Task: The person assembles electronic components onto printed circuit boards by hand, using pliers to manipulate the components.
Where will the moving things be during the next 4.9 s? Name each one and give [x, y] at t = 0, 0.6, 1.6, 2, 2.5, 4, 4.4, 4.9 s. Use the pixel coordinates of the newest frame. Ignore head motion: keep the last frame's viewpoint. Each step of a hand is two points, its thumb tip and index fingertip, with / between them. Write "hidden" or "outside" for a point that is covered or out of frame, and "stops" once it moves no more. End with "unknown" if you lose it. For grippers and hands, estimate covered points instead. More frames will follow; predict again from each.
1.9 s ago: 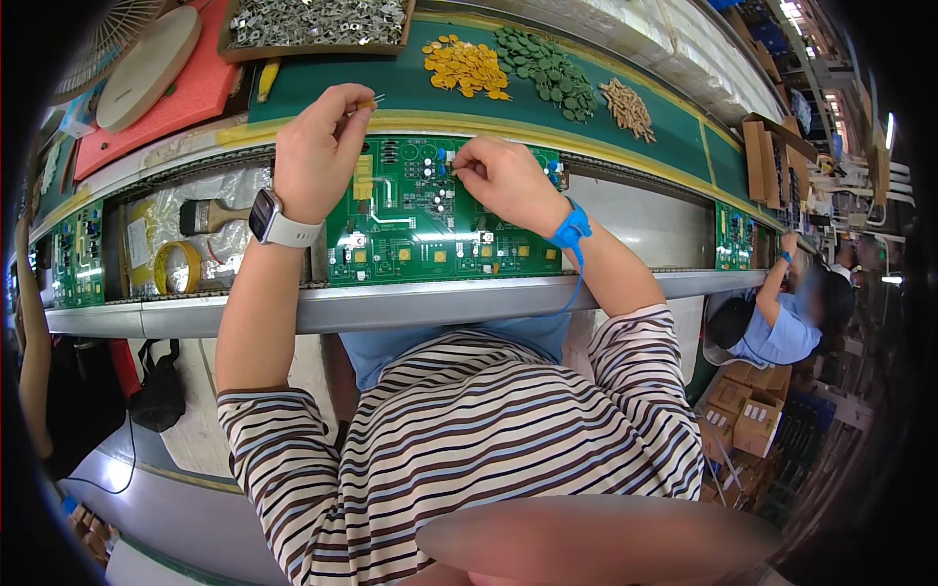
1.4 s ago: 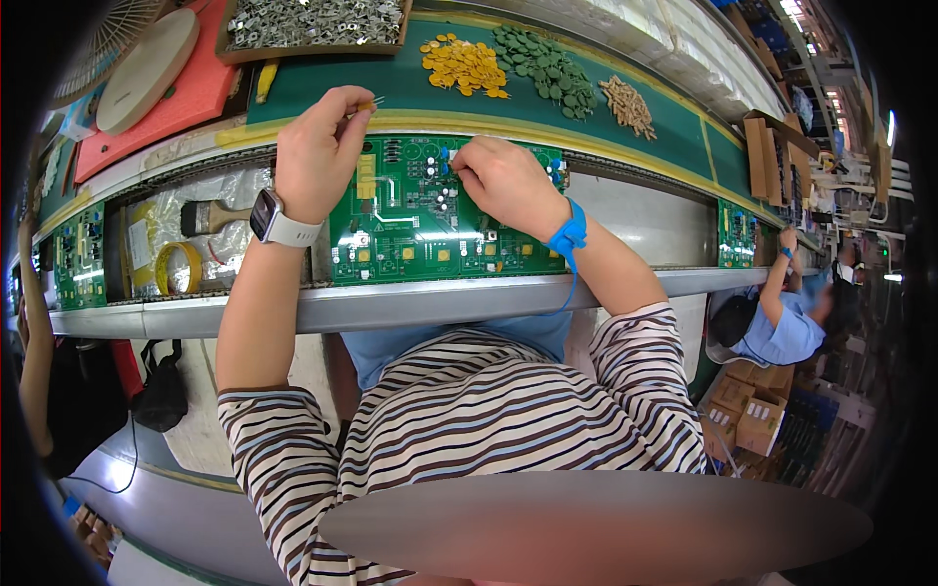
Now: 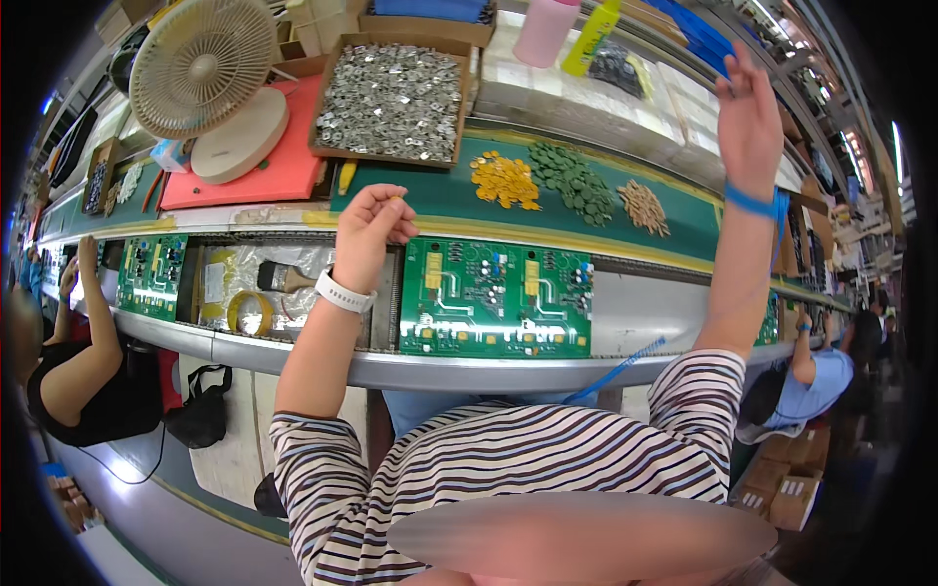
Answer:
dark metal pliers: hidden [561, 356] [580, 372] [601, 373] [652, 386] [699, 343] [734, 331] hidden
yellow disc capacitor: [439, 246] [513, 330] [557, 344] [585, 347] [655, 366] hidden hidden hidden
left hand: [393, 203]/[399, 195] [506, 333]/[510, 332] [551, 350]/[552, 346] [581, 352]/[582, 350] [650, 367]/[651, 366] [426, 340]/[427, 337] [415, 312]/[426, 285] [397, 211]/[396, 189]
right hand: [757, 74]/[738, 58] [575, 410]/[558, 370] [590, 409]/[575, 360] [603, 405]/[601, 364] [644, 404]/[653, 378] [672, 356]/[682, 320] [712, 335]/[718, 294] [748, 32]/[754, 31]

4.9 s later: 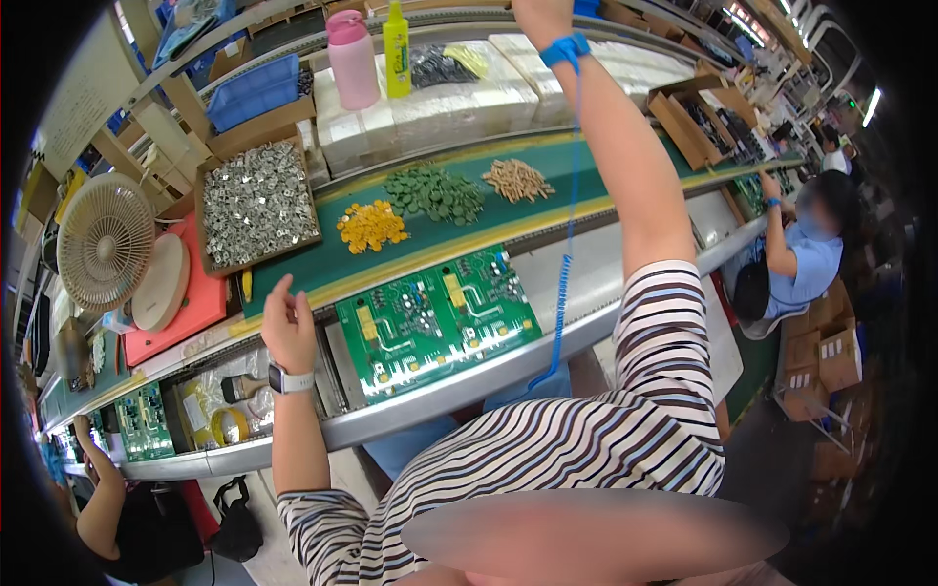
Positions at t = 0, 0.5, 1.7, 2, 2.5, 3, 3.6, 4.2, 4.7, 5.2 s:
green circuit board panel: [438, 318] [438, 318] [438, 318] [438, 318] [461, 310] [518, 285] [634, 238] stops
green circuit board panel: [144, 423] [144, 423] [146, 420] [155, 416] [183, 410] [260, 395] [314, 372] [319, 364] stops
small metal terminal: hidden hidden hidden hidden hidden hidden hidden [278, 224] [315, 301] [334, 380]
left hand: [303, 292]/[293, 274] [309, 304]/[297, 277] [176, 435]/[141, 416] [183, 431]/[149, 408] [226, 418]/[182, 396] [330, 416]/[289, 380] [396, 416]/[376, 371] [279, 234]/[277, 228] [307, 309]/[310, 299] [331, 387]/[332, 379]
right hand: outside outside [395, 441]/[366, 411] [436, 328]/[417, 265] [416, 441]/[385, 413] [456, 399]/[442, 366] [561, 252]/[557, 236] [499, 185]/[501, 183] [506, 173]/[508, 169] [509, 171]/[509, 166]

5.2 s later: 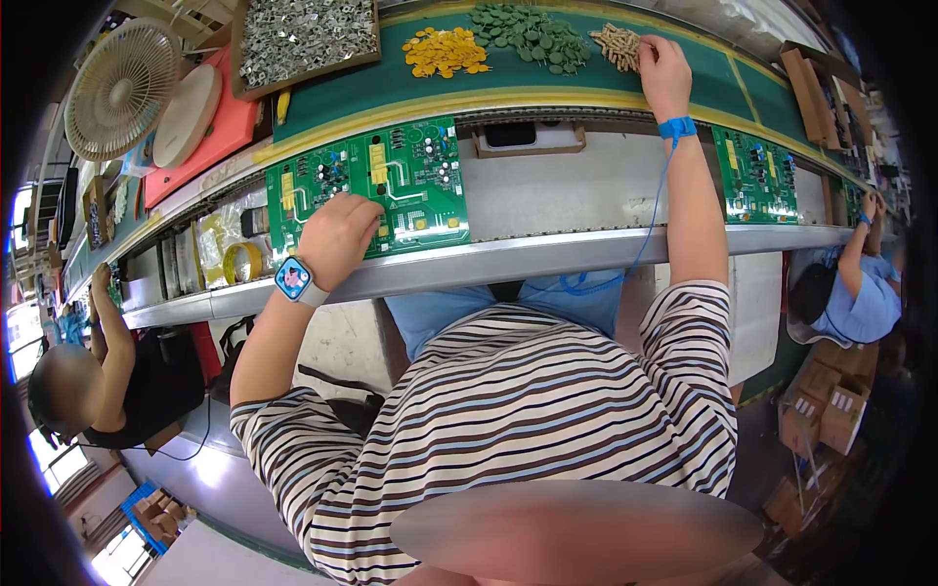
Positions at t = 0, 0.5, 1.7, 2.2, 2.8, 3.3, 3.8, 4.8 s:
small beige resistor: [643, 44] [471, 131] [464, 141] [468, 147] [467, 137] hidden hidden hidden
yellow disc capacitor: hidden hidden hidden hidden hidden hidden [431, 61] [434, 206]
left hand: [375, 223]/[378, 214] [391, 152]/[397, 134] [405, 83]/[407, 61] [339, 148]/[338, 133] [364, 171]/[366, 152] [382, 205]/[385, 190] [384, 205]/[386, 191] [392, 203]/[392, 195]
right hand: [644, 44]/[644, 39] [486, 135]/[477, 126] [474, 143]/[470, 135] [481, 147]/[475, 141] [480, 143]/[475, 138] [456, 75]/[445, 63] [441, 65]/[440, 61] [441, 212]/[436, 201]

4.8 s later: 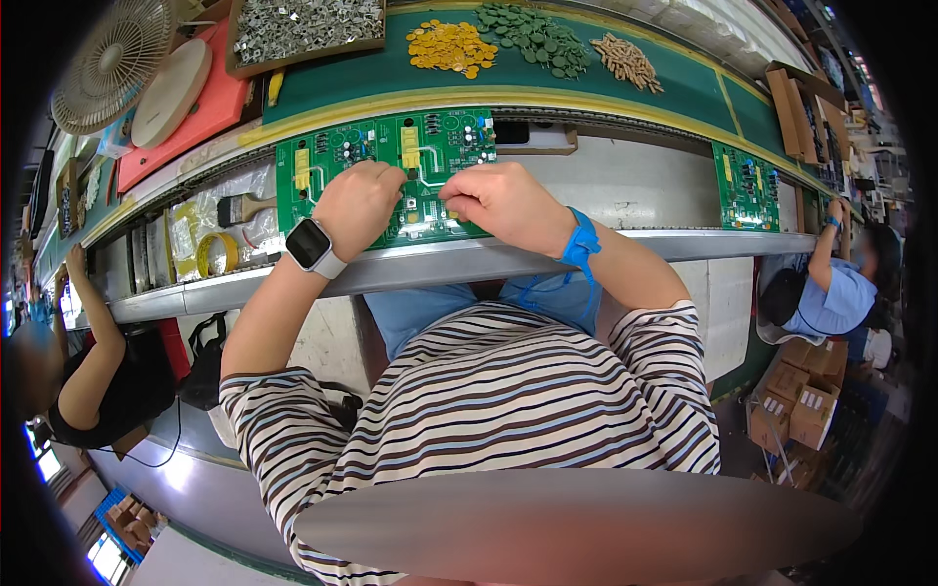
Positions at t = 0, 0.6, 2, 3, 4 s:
small metal terminal: hidden hidden hidden [296, 88] [290, 215]
yellow disc capacitor: [443, 201] [440, 212] [430, 225] [430, 227] [439, 229]
left hand: [393, 196]/[394, 187] [391, 200]/[394, 189] [341, 26]/[333, 23] [291, 96]/[290, 80] [288, 226]/[283, 217]
right hand: [450, 207]/[444, 195] [449, 218]/[446, 212] [444, 236]/[438, 229] [441, 228]/[435, 224] [449, 231]/[444, 227]

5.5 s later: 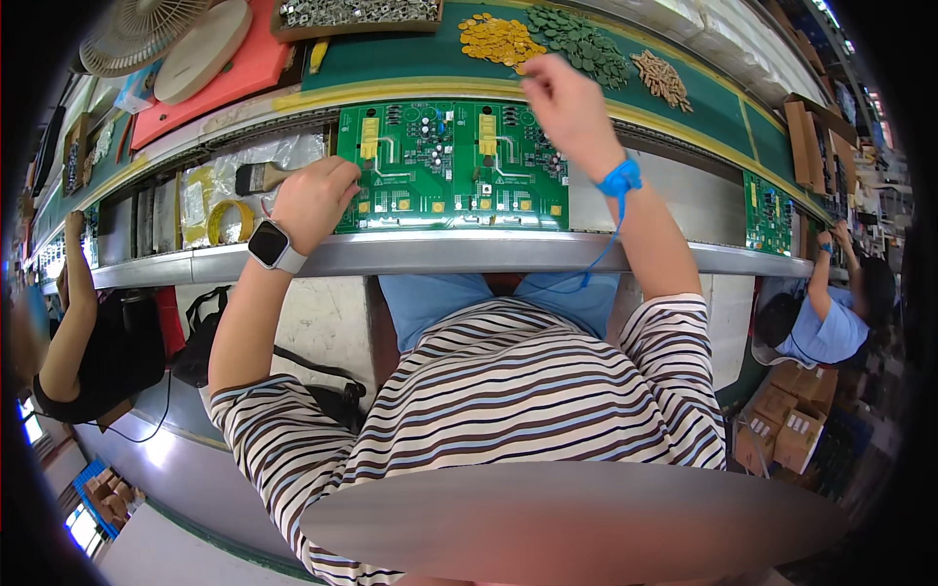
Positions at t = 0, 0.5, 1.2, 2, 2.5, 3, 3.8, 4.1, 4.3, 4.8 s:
green circuit board panel: [453, 166] [472, 164] stops
small metal terminal: [359, 179] [369, 165] [368, 168] [388, 174] [367, 153] [366, 169] [372, 173] [372, 173] [372, 173] [380, 172]
left hand: [352, 189]/[350, 179] [358, 184]/[358, 174] [359, 182]/[361, 172] [381, 196]/[385, 183] [357, 166]/[363, 149] [362, 179]/[367, 161] [363, 184]/[369, 167] [361, 183]/[367, 167] [362, 184]/[369, 171] [368, 183]/[373, 172]
right hand: [527, 82]/[527, 68] [414, 218]/[404, 208] [423, 176]/[411, 163] [427, 183]/[423, 175] [586, 65]/[588, 48] [667, 84]/[671, 83] [678, 84]/[681, 79] [680, 89]/[682, 90] [680, 86]/[683, 91] [687, 78]/[686, 76]

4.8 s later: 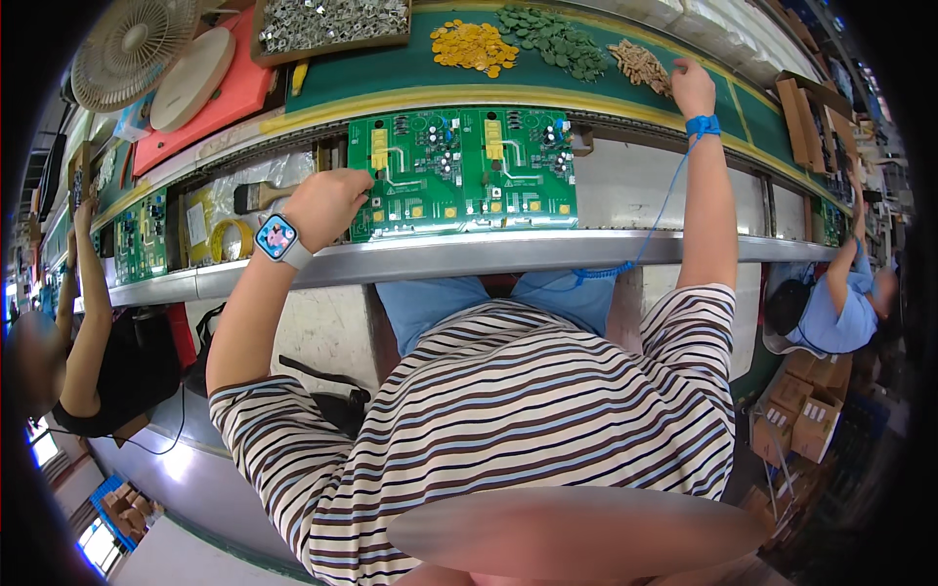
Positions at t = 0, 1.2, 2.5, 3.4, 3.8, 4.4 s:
green circuit board panel: [462, 170] [462, 170] [462, 170] [462, 170] [474, 165] [521, 165]
small metal terminal: [371, 186] [388, 202] [388, 202] [388, 202] hidden hidden
small beige resistor: [676, 66] [461, 131] [467, 134] [467, 128] hidden hidden
left hand: [360, 197]/[365, 186] [425, 66]/[422, 63] [378, 199]/[384, 186] [392, 231]/[397, 223] [384, 242]/[393, 203] [181, 251]/[145, 232]
right hand: [676, 65]/[675, 63] [472, 135]/[470, 128] [477, 140]/[477, 134] [472, 137]/[468, 121] [432, 187]/[422, 168] [407, 270]/[394, 235]

